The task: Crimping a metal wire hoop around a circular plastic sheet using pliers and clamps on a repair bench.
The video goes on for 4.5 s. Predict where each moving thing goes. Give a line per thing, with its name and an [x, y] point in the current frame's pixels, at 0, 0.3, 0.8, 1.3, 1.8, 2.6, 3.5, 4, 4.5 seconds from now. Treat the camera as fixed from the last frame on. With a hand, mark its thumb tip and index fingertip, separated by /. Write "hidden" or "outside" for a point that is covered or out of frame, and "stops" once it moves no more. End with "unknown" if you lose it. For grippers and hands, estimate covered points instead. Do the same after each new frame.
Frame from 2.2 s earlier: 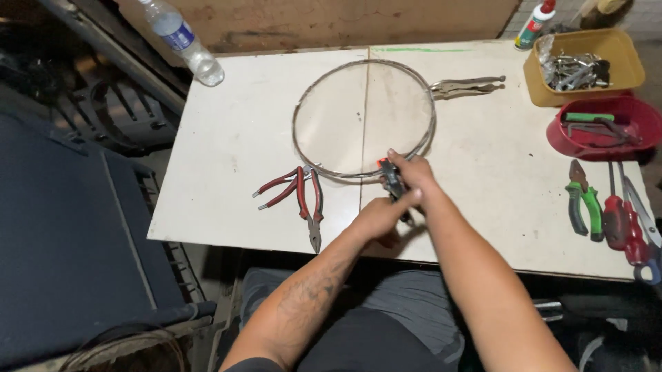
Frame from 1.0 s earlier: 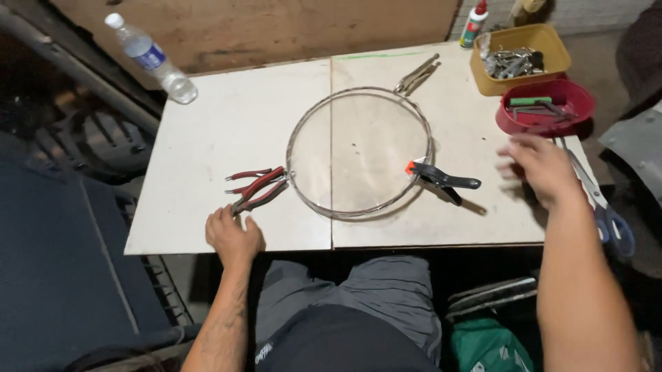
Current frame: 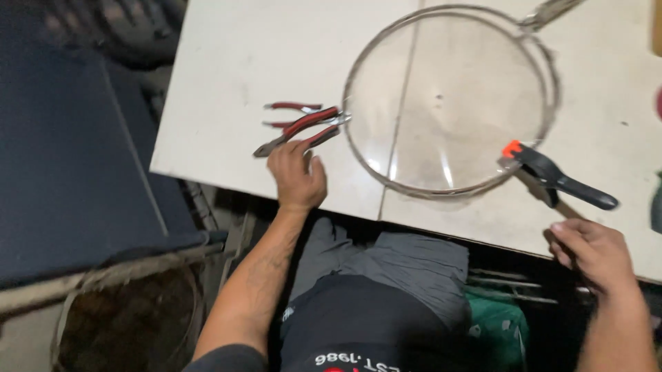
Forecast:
metal wire hoop with clear plastic sheet: [449, 100] [449, 100] [449, 100] [449, 100] [449, 100] [462, 100] [458, 84] [485, 86] [490, 92]
black spring clamp with orange tips: [548, 174] [548, 174] [548, 174] [548, 174] [548, 174] [583, 152] [582, 82] [629, 72] [648, 34]
metal locking pliers: [550, 11] [550, 11] [550, 11] [550, 11] [550, 11] outside outside outside outside
red and black combination pliers: [296, 131] [296, 131] [296, 131] [296, 131] [296, 131] [296, 131] [296, 131] [303, 126] [316, 141]
left hand: [314, 158]/[308, 143] [316, 156]/[308, 143] [320, 152]/[313, 139] [318, 152]/[313, 140] [311, 185]/[307, 171] [325, 159]/[320, 135] [364, 162]/[373, 137] [319, 144]/[308, 112] [318, 157]/[311, 126]
right hand: [555, 224]/[550, 240] [548, 233]/[550, 249] [533, 244]/[542, 263] [538, 240]/[543, 247] [536, 209]/[531, 225] [433, 185]/[438, 174] [423, 184]/[459, 168] [435, 181]/[460, 175] [451, 208]/[478, 195]

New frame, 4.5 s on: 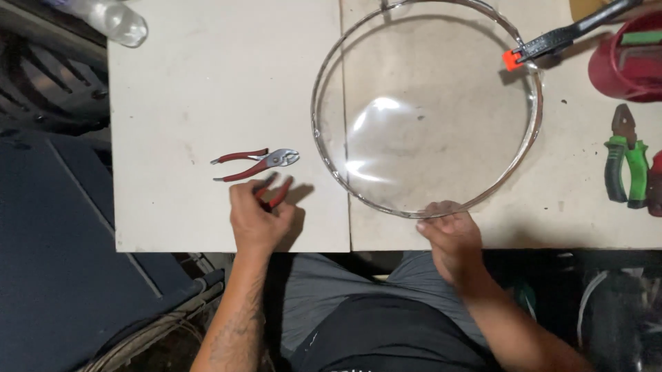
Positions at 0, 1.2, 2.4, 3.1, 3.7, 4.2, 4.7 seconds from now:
metal wire hoop with clear plastic sheet: [426, 107] [434, 111] [440, 111] [444, 115] [445, 113] [434, 119] [437, 123]
black spring clamp with orange tips: [553, 41] [545, 50] [555, 46] [546, 47] [547, 46] [554, 62] [568, 68]
metal locking pliers: [385, 5] [385, 14] [385, 10] [382, 18] [383, 17] [386, 22] [390, 22]
red and black combination pliers: [271, 193] [269, 239] [359, 263] [375, 256] [377, 256] [372, 254] [383, 244]
left hand: [277, 207]/[260, 182] [277, 277]/[263, 236] [343, 311]/[366, 287] [366, 293]/[384, 275] [375, 291]/[381, 279] [372, 287]/[374, 277] [380, 267]/[377, 264]
right hand: [418, 226]/[441, 207] [413, 212]/[438, 212] [412, 202]/[427, 215] [409, 205]/[428, 220] [409, 202]/[428, 208] [417, 250]/[421, 238] [330, 299]/[346, 286]

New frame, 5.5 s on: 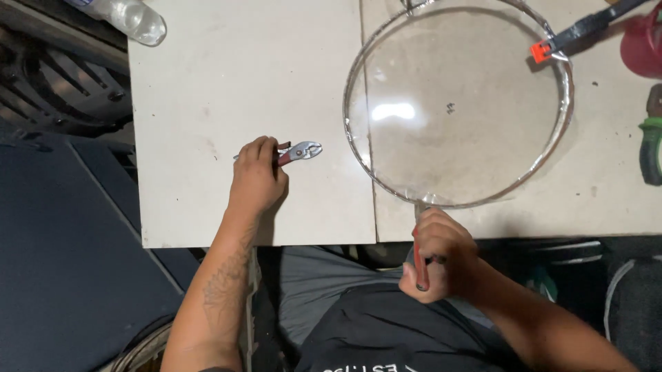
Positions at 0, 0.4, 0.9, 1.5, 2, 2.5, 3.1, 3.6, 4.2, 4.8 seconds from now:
metal wire hoop with clear plastic sheet: [458, 100] [459, 88] [471, 84] [477, 79] [478, 82] [479, 84] [477, 86] [470, 89] [471, 91] [464, 94]
black spring clamp with orange tips: [581, 31] [588, 14] [620, 5] outside [637, 4] [640, 9] [638, 11] [626, 18] [634, 21] [623, 26]
metal locking pliers: [409, 5] outside outside outside outside outside outside outside outside outside
red and black combination pliers: [423, 246] [444, 242] [460, 237] [460, 233] [456, 232] [455, 235] [449, 234] [429, 240] [438, 239] [429, 235]
red-handled slip-joint pliers: [284, 155] [303, 175] [337, 196] [345, 189] [345, 188] [355, 197] [356, 200] [353, 202] [362, 203] [369, 208]
left hand: [277, 171]/[273, 142] [314, 197]/[302, 203] [319, 228]/[345, 217] [331, 217]/[336, 219] [328, 220]/[349, 215] [334, 226]/[356, 222] [350, 226]/[360, 224] [332, 231]/[340, 235] [337, 235]/[349, 238] [348, 239]/[364, 237]
right hand: [405, 262]/[418, 255] [443, 262]/[464, 248] [458, 270]/[495, 251] [455, 266]/[497, 250] [448, 263]/[482, 251] [444, 261]/[481, 246] [437, 260]/[472, 247] [417, 267]/[444, 264] [425, 263]/[457, 256] [415, 259]/[444, 248]

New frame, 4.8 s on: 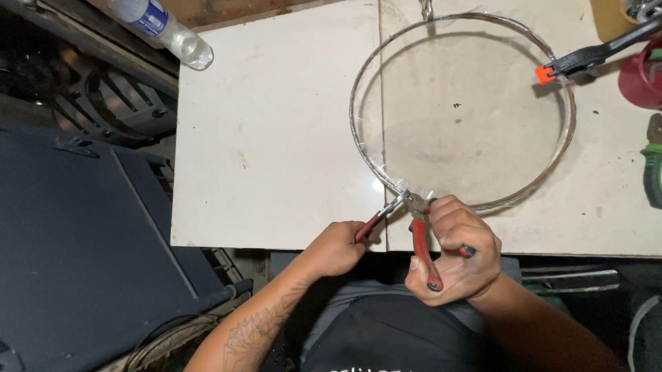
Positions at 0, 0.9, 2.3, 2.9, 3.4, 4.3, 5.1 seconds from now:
metal wire hoop with clear plastic sheet: [461, 111] [474, 105] [469, 107] [463, 113] [458, 121] [452, 118] [456, 113]
black spring clamp with orange tips: [585, 58] [599, 48] [598, 52] [594, 58] [588, 70] [580, 71] [583, 61]
metal locking pliers: [426, 9] outside outside outside [432, 5] [430, 23] [423, 22]
red and black combination pliers: [431, 231] [459, 234] [452, 232] [433, 230] [405, 246] [377, 236] [383, 259]
red-handled slip-joint pliers: [380, 216] [354, 186] [362, 197] [344, 194] [323, 179] stops
left hand: [360, 245]/[375, 245] [340, 219]/[359, 213] [347, 226]/[365, 223] [328, 219]/[337, 210] [334, 206]/[327, 202] [373, 265]/[373, 251] [376, 292]/[393, 275]
right hand: [419, 254]/[444, 242] [455, 265]/[493, 251] [446, 255]/[480, 243] [420, 248]/[444, 234] [383, 254]/[402, 245] [463, 208]/[451, 217] [442, 200]/[453, 202]

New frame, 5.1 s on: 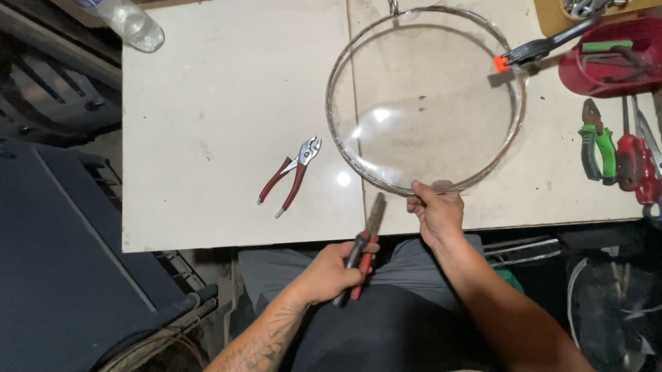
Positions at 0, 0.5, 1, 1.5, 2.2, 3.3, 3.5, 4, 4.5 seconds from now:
black spring clamp with orange tips: [536, 50] [540, 43] [538, 40] [532, 50] [532, 58] [528, 48] [535, 54] [548, 55] [547, 60]
metal locking pliers: [393, 7] [394, 9] [394, 8] [394, 6] [405, 4] outside outside outside outside
red and black combination pliers: [365, 243] [394, 235] [395, 232] [391, 228] [397, 236] [427, 214] [423, 216] [422, 217] [417, 220]
red-handled slip-joint pliers: [294, 172] [294, 172] [294, 172] [294, 172] [294, 172] [342, 213] [341, 212] [345, 206] [345, 208]
left hand: [361, 277]/[376, 259] [398, 264]/[401, 259] [402, 247]/[408, 241] [399, 239]/[400, 239] [399, 207]/[393, 221] [331, 245]/[344, 233] [327, 250]/[344, 228] [334, 244]/[343, 237] [334, 245]/[341, 233]
right hand: [415, 184]/[425, 186] [416, 179]/[428, 185] [416, 177]/[425, 184] [419, 186]/[417, 187] [371, 254]/[383, 235] [420, 241]/[434, 221] [414, 238]/[430, 220] [405, 239]/[425, 226] [398, 240]/[418, 227]

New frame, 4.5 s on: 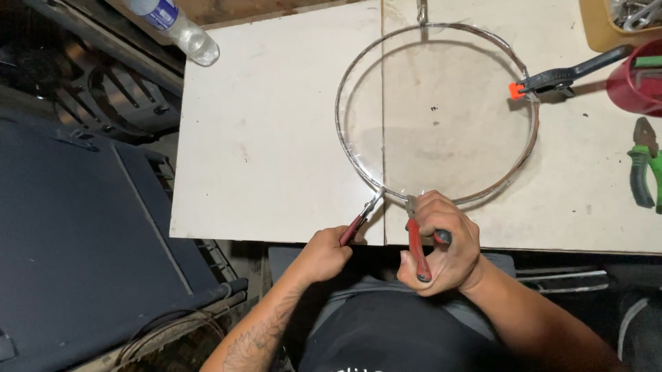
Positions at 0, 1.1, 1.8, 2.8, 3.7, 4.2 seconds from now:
black spring clamp with orange tips: [556, 79] [555, 80] [553, 85] [560, 79] [564, 80] [570, 81]
red-handled slip-joint pliers: [363, 215] [370, 213] [376, 218] [352, 206] [350, 204] [357, 207]
left hand: [348, 249]/[358, 239] [354, 247]/[359, 250] [359, 249]/[365, 251] [342, 245]/[352, 239] stops

